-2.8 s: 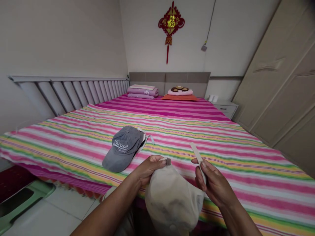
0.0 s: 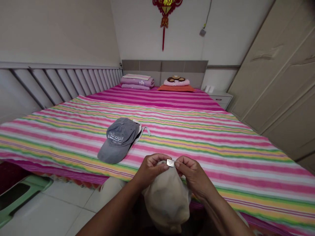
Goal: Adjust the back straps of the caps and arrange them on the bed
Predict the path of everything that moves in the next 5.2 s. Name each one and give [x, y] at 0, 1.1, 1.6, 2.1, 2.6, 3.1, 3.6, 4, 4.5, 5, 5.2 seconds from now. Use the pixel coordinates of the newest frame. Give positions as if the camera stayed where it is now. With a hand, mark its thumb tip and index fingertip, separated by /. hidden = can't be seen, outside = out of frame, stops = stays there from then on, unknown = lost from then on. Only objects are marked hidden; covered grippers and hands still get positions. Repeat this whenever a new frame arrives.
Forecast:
left hand: [169, 166]/[170, 159] [171, 162]/[170, 157] [169, 162]/[169, 158] [169, 169]/[168, 160] [169, 168]/[167, 159] [173, 169]/[172, 161] [169, 170]/[169, 161] [165, 168]/[165, 160] [168, 172]/[167, 163] [170, 171]/[170, 161] [164, 161]/[166, 164]
right hand: [175, 161]/[177, 169] [175, 159]/[176, 163] [173, 160]/[178, 168] [172, 163]/[175, 162] [174, 160]/[175, 159] [174, 162]/[177, 167] [173, 166]/[176, 171] [172, 166]/[174, 171] [170, 167]/[175, 172] [170, 175]/[171, 173] [170, 173]/[173, 174]

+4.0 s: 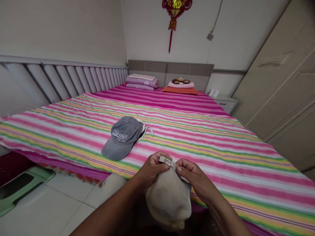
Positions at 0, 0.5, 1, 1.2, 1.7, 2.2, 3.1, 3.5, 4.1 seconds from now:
beige baseball cap: [169, 197] [169, 199] [170, 200] [171, 200] [173, 204] [174, 204] [176, 207] [177, 204] [180, 206]
left hand: [170, 167]/[169, 160] [173, 172]/[171, 163] [174, 170]/[174, 161] [169, 160]/[170, 164] [173, 169]/[171, 171] [173, 170]/[169, 171] [177, 168]/[173, 171] [175, 162]/[170, 166] [179, 168]/[171, 169]
right hand: [177, 166]/[178, 171] [175, 166]/[179, 172] [174, 174]/[175, 173] [174, 172]/[177, 174] [175, 175]/[173, 171] [175, 177]/[174, 168] [179, 178]/[181, 178] [188, 167]/[192, 182] [183, 169]/[190, 178]

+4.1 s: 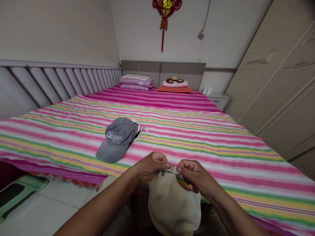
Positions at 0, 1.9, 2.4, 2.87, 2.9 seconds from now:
beige baseball cap: [174, 203] [183, 188] [176, 176] [180, 175] [181, 175]
left hand: [172, 165]/[165, 167] [150, 154]/[168, 160] [150, 139]/[163, 140] [158, 151]/[167, 154] [158, 150]/[167, 154]
right hand: [176, 166]/[183, 174] [191, 144]/[181, 154] [201, 154]/[190, 152] [204, 152]/[193, 154] [204, 152]/[194, 154]

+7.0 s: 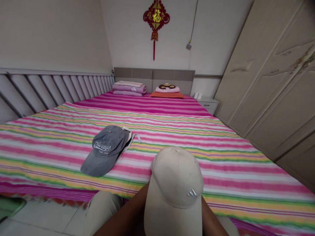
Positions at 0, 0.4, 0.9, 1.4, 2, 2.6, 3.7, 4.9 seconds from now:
beige baseball cap: hidden [183, 189] [174, 171] [200, 156] [217, 151] [214, 151] [216, 155] [214, 156]

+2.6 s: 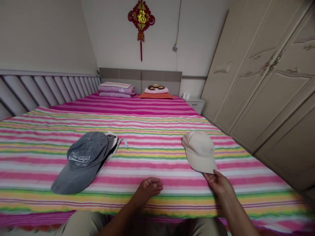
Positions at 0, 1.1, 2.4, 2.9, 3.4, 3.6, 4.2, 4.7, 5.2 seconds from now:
gray cap with white lettering: [83, 161] [83, 161] [83, 161] [81, 161] [81, 151] [112, 165] [147, 203] [149, 213] [154, 221]
left hand: [159, 183]/[159, 182] [158, 183]/[159, 182] [77, 193]/[77, 194] [61, 188]/[59, 194] [61, 175]/[62, 162] [96, 203]/[102, 178] [117, 195]/[124, 190] [128, 200]/[138, 184] [129, 186]/[139, 184]
right hand: [212, 170]/[210, 162] [215, 176]/[216, 169] [163, 204]/[168, 211] unknown

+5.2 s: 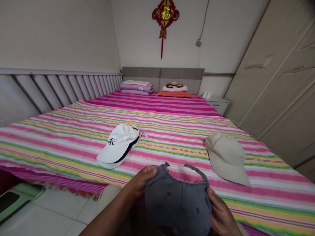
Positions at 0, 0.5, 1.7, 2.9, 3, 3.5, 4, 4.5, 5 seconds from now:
gray cap with white lettering: [178, 204] [182, 210] [173, 216] [170, 217] [170, 217] [170, 218] [171, 219] [170, 220] [172, 222]
left hand: [158, 170]/[165, 170] [166, 172]/[168, 171] [176, 182]/[173, 177] [172, 180]/[172, 172] [172, 181]/[172, 173] [173, 182]/[174, 174] [175, 184]/[178, 179] [176, 184]/[173, 173] [173, 177]/[167, 181]
right hand: [206, 188]/[200, 184] [215, 188]/[204, 188] [176, 178]/[177, 183] [177, 178]/[178, 187] [177, 178]/[179, 187] [177, 179]/[177, 187] [179, 179]/[181, 184] [179, 179]/[177, 181] [174, 185]/[172, 180]

